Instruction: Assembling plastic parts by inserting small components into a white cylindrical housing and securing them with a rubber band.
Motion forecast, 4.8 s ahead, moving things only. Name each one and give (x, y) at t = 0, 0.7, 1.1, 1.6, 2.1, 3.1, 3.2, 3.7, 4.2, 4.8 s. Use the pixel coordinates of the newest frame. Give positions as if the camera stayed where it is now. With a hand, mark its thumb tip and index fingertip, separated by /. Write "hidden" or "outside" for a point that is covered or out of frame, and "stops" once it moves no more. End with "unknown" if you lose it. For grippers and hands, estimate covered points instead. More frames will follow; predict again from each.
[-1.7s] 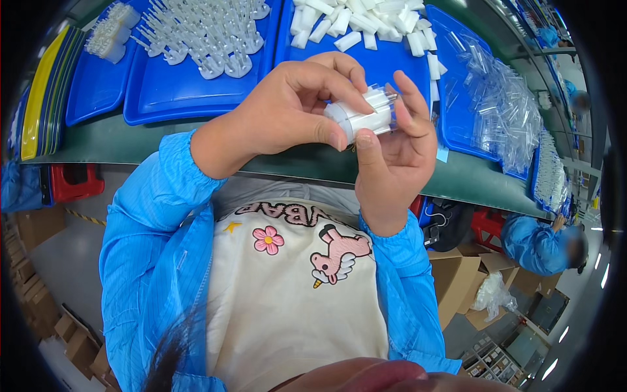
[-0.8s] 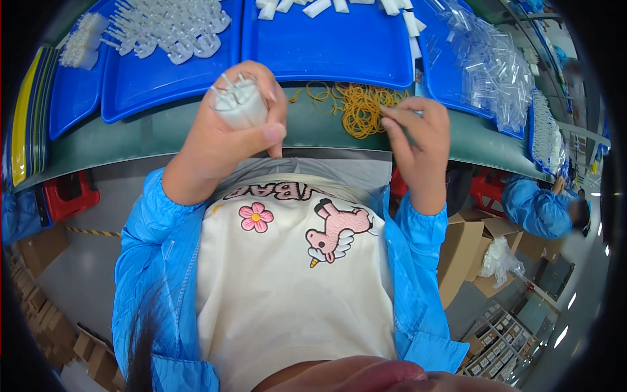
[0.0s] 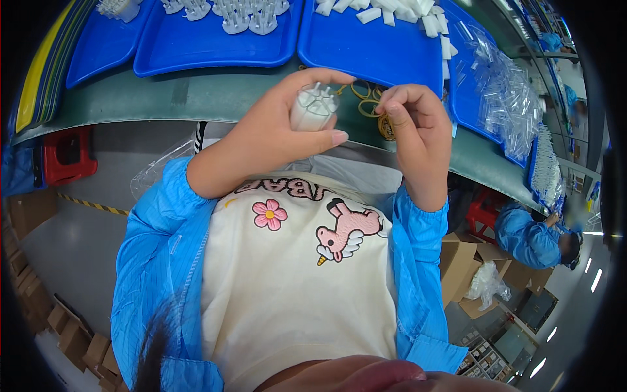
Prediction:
white cylindrical assembly: (313, 108) (325, 152) (330, 153) (275, 110) (321, 117) (339, 105) (339, 103) (343, 111) (346, 105) (334, 110)
yellow rubber band: (369, 108) (373, 152) (312, 179) (329, 129) (339, 119) (357, 100) (360, 100) (363, 107) (368, 103) (344, 98)
left hand: (342, 138)/(347, 97) (334, 195)/(344, 165) (320, 194)/(338, 170) (322, 146)/(307, 101) (316, 120)/(342, 69) (313, 132)/(324, 95) (321, 131)/(329, 87) (328, 145)/(336, 92) (327, 144)/(333, 82) (328, 158)/(326, 110)
right hand: (391, 101)/(391, 103) (442, 120)/(433, 105) (360, 196)/(327, 197) (379, 202)/(354, 185) (318, 126)/(319, 98) (361, 115)/(369, 83) (363, 117)/(374, 85) (344, 125)/(365, 88) (352, 125)/(373, 88) (363, 114)/(373, 93)

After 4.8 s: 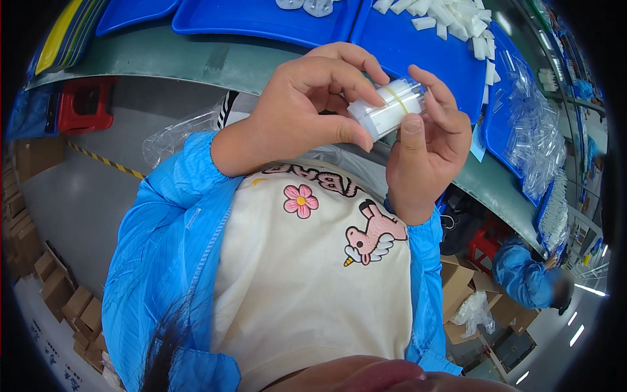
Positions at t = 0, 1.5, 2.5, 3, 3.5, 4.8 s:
white cylindrical assembly: (387, 109) (367, 117) outside stops
yellow rubber band: (397, 99) (380, 108) hidden hidden hidden hidden
white pronged plastic housing: hidden hidden hidden hidden outside (438, 19)
small white insert: hidden hidden (428, 23) (428, 23) (423, 30) (491, 42)
left hand: (368, 156)/(376, 106) (362, 163)/(391, 97) outside outside outside (425, 26)/(429, 0)
right hand: (411, 119)/(425, 102) (396, 111)/(398, 90) (459, 122)/(467, 109) (463, 109)/(469, 98) (431, 40)/(425, 21) (492, 57)/(494, 47)

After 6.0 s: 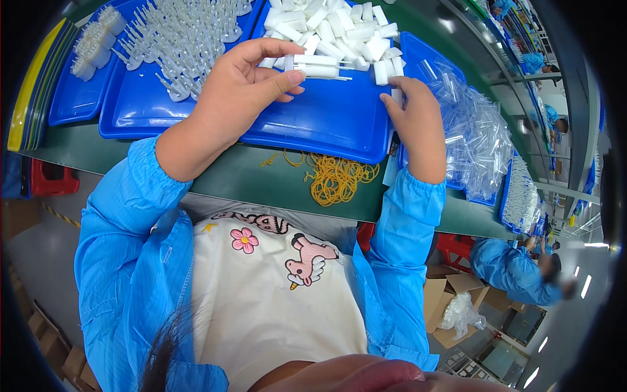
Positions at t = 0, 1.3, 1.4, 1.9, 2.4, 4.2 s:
white pronged plastic housing: (308, 67) (322, 71) (327, 73) (322, 89) (318, 72) (325, 107)
small white insert: (316, 67) (330, 80) (334, 85) (331, 101) (323, 82) (325, 120)
small white insert: (397, 96) (382, 77) (382, 79) (361, 85) (323, 66) (332, 106)
left hand: (297, 78)/(302, 55) (303, 83)/(311, 51) (307, 87)/(316, 55) (302, 107)/(318, 69) (300, 88)/(310, 53) (307, 105)/(319, 82)
right hand: (385, 98)/(394, 83) (394, 87)/(401, 75) (389, 89)/(397, 76) (370, 98)/(378, 79) (416, 93)/(419, 81) (388, 166)/(387, 120)

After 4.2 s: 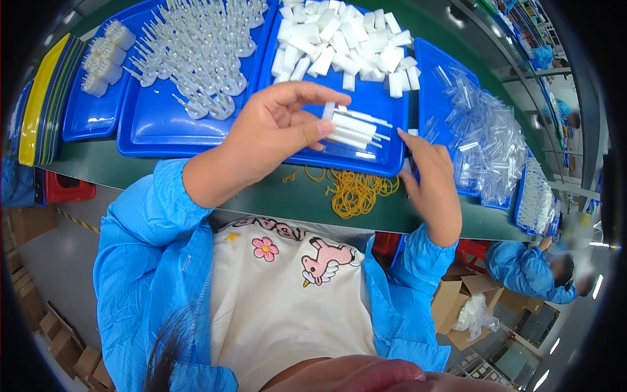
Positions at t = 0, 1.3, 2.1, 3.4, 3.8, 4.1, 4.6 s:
white pronged plastic housing: (347, 126) (351, 158) (350, 164) (356, 151) (357, 160) (356, 164) (360, 147)
small white insert: (354, 125) (353, 169) (355, 178) hidden hidden hidden hidden
small white insert: hidden (426, 165) (400, 179) (361, 157) (364, 172) (362, 176) hidden
small white insert: hidden (405, 177) hidden (412, 180) (426, 186) (397, 171) (368, 148)
left hand: (330, 125)/(341, 100) (330, 162)/(349, 131) (331, 179)/(347, 147) (336, 165)/(356, 131) (333, 172)/(358, 142) (335, 177)/(357, 152) (339, 161)/(358, 131)
right hand: (407, 177)/(406, 133) (425, 179)/(429, 168) (398, 191)/(414, 181) (408, 194)/(415, 188) (442, 185)/(433, 179) (420, 169)/(409, 170) (434, 153)/(436, 138)

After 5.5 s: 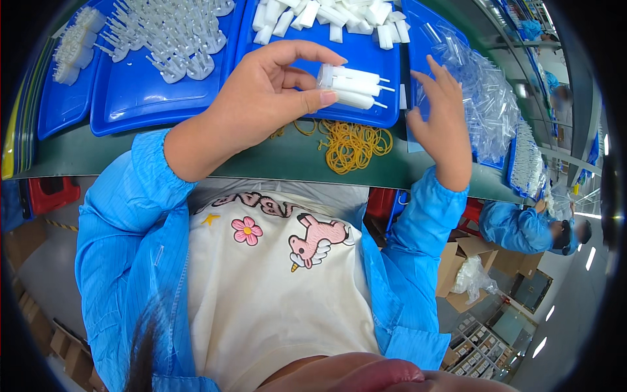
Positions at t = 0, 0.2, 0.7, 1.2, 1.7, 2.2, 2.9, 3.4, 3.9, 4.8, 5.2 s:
white pronged plastic housing: (347, 86) (343, 87) (343, 80) (347, 93) (347, 112) (348, 116) (349, 115) (351, 110) (347, 84) (335, 78) (339, 82)
small white insert: (403, 96) (403, 96) (433, 100) (416, 103) (411, 112) (393, 124) (359, 115) (359, 109) (351, 84) hidden hidden
left hand: (329, 104)/(341, 67) (326, 100)/(338, 62) (326, 99)/(339, 66) (321, 101)/(338, 72) (320, 122)/(346, 92) (323, 130)/(348, 98) (326, 131)/(353, 99) (326, 129)/(353, 94) (324, 92)/(338, 57) (318, 89)/(334, 54) (320, 82)/(333, 60)
right hand: (419, 106)/(419, 75) (408, 111)/(407, 82) (419, 103)/(424, 89) (420, 113)/(422, 100) (415, 120)/(418, 112) (401, 133)/(407, 127) (374, 127)/(379, 117) (382, 123)/(386, 116) (410, 37)/(413, 19) (438, 67)/(438, 45) (420, 94)/(424, 72)

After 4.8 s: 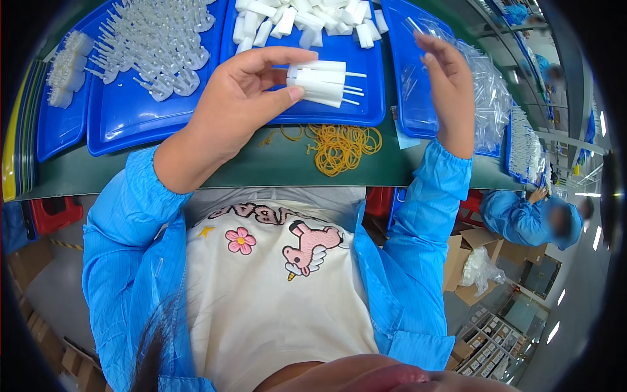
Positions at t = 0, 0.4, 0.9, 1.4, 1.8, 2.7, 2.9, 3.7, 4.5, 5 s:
white pronged plastic housing: (316, 82) (321, 86) (324, 93) (326, 99) (329, 105) (328, 108) (328, 109) (325, 117) (315, 111) (312, 111)
clear plastic tube: hidden hidden (423, 96) (384, 92) (388, 106) (374, 109) (376, 110) (358, 116) (354, 108) (353, 107)
left hand: (300, 96)/(313, 59) (301, 89)/(314, 65) (303, 102)/(315, 72) (307, 108)/(321, 76) (308, 117)/(324, 85) (305, 126)/(329, 90) (305, 128)/(329, 94) (307, 139)/(335, 110) (302, 111)/(299, 108) (300, 109)/(297, 106)
right hand: (422, 61)/(421, 39) (408, 90)/(410, 68) (438, 87)/(429, 82) (397, 107)/(398, 92) (401, 113)/(400, 99) (385, 124)/(391, 113) (382, 126)/(389, 116) (367, 127)/(373, 115) (362, 121)/(372, 107) (365, 118)/(374, 105)

